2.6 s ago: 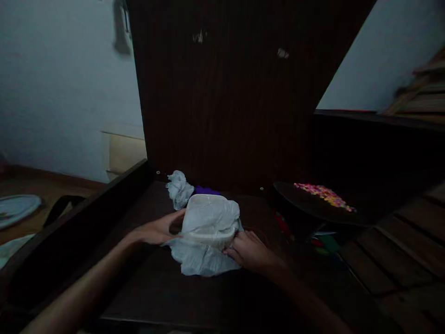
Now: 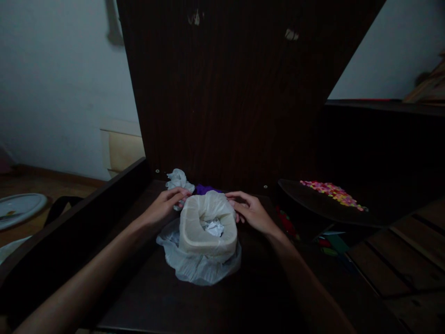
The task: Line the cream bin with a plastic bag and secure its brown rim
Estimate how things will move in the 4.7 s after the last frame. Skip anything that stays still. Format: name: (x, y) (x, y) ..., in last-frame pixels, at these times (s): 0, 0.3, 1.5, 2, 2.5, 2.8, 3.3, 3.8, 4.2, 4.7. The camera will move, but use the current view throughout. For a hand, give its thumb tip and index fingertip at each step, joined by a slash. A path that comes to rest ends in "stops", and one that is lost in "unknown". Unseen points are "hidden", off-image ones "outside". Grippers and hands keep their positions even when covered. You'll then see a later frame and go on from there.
left hand: (190, 192)/(190, 196) (187, 204)/(185, 211) (184, 251)/(192, 250) (189, 252)/(190, 251) (180, 248)/(179, 239) (190, 224)/(187, 188) (201, 253)/(186, 192) (190, 256)/(185, 194) (199, 255)/(189, 194) (188, 259)/(187, 194)
right hand: (228, 203)/(224, 197) (224, 198)/(223, 199) (227, 203)/(220, 203) (228, 204)/(222, 204) (229, 205)/(228, 198) (222, 257)/(230, 192) (216, 259)/(232, 197) (231, 257)/(228, 210) (234, 232)/(234, 240) (240, 237)/(233, 209)

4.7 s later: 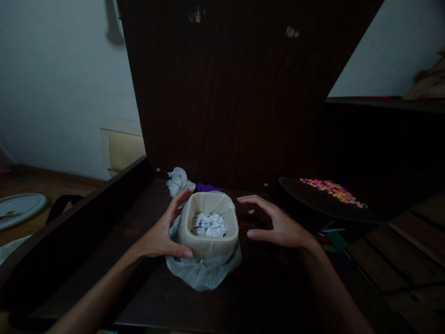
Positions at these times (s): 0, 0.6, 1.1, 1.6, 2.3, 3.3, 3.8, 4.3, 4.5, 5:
white plastic liner bag: (207, 240) (207, 240) (207, 240) (207, 241) (207, 242) (209, 241) (208, 240) (207, 236) (206, 231) (206, 231)
left hand: (192, 254)/(189, 191) (200, 223)/(201, 191) (202, 227)/(206, 206) (204, 227)/(206, 214) (208, 240)/(196, 240) (217, 246)/(201, 243) (209, 249)/(204, 192) (186, 270)/(190, 228) (175, 251)/(181, 248) (169, 239)/(174, 233)
right hand: (242, 233)/(235, 205) (217, 225)/(212, 204) (215, 223)/(213, 205) (212, 230)/(214, 212) (211, 210)/(207, 213) (233, 224)/(217, 186) (230, 250)/(221, 184) (229, 268)/(218, 217) (229, 248)/(225, 231) (230, 258)/(227, 238)

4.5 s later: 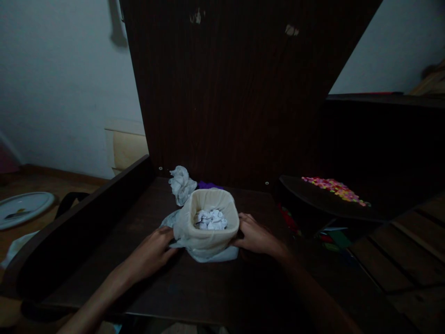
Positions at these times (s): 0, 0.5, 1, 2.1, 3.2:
left hand: (177, 246)/(182, 244) (171, 235)/(176, 229) (175, 240)/(173, 231) (183, 270)/(179, 276) (183, 226)/(187, 217)
right hand: (229, 245)/(226, 228) (231, 254)/(228, 235) (240, 245)/(240, 249) (237, 255)/(234, 262) (244, 213)/(230, 205)

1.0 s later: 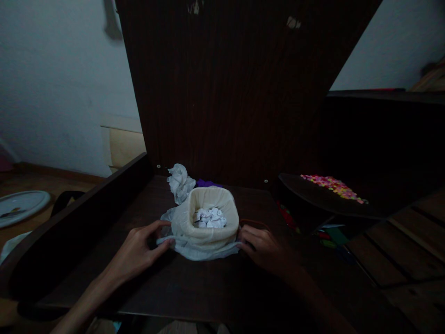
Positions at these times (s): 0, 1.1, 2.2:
left hand: (173, 239)/(172, 229) (182, 268)/(178, 275) (182, 225)/(186, 215)
right hand: (240, 243)/(240, 247) (236, 253)/(233, 260) (244, 211)/(229, 203)

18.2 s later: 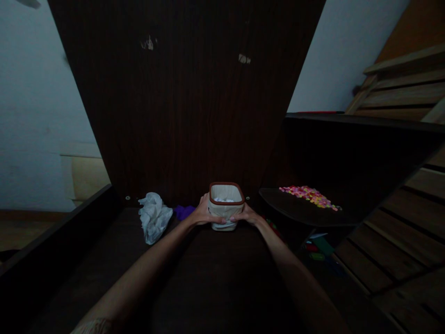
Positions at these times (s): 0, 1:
left hand: (226, 223)/(219, 194) (183, 242)/(187, 222)
right hand: (230, 220)/(224, 200) (238, 226)/(236, 205)

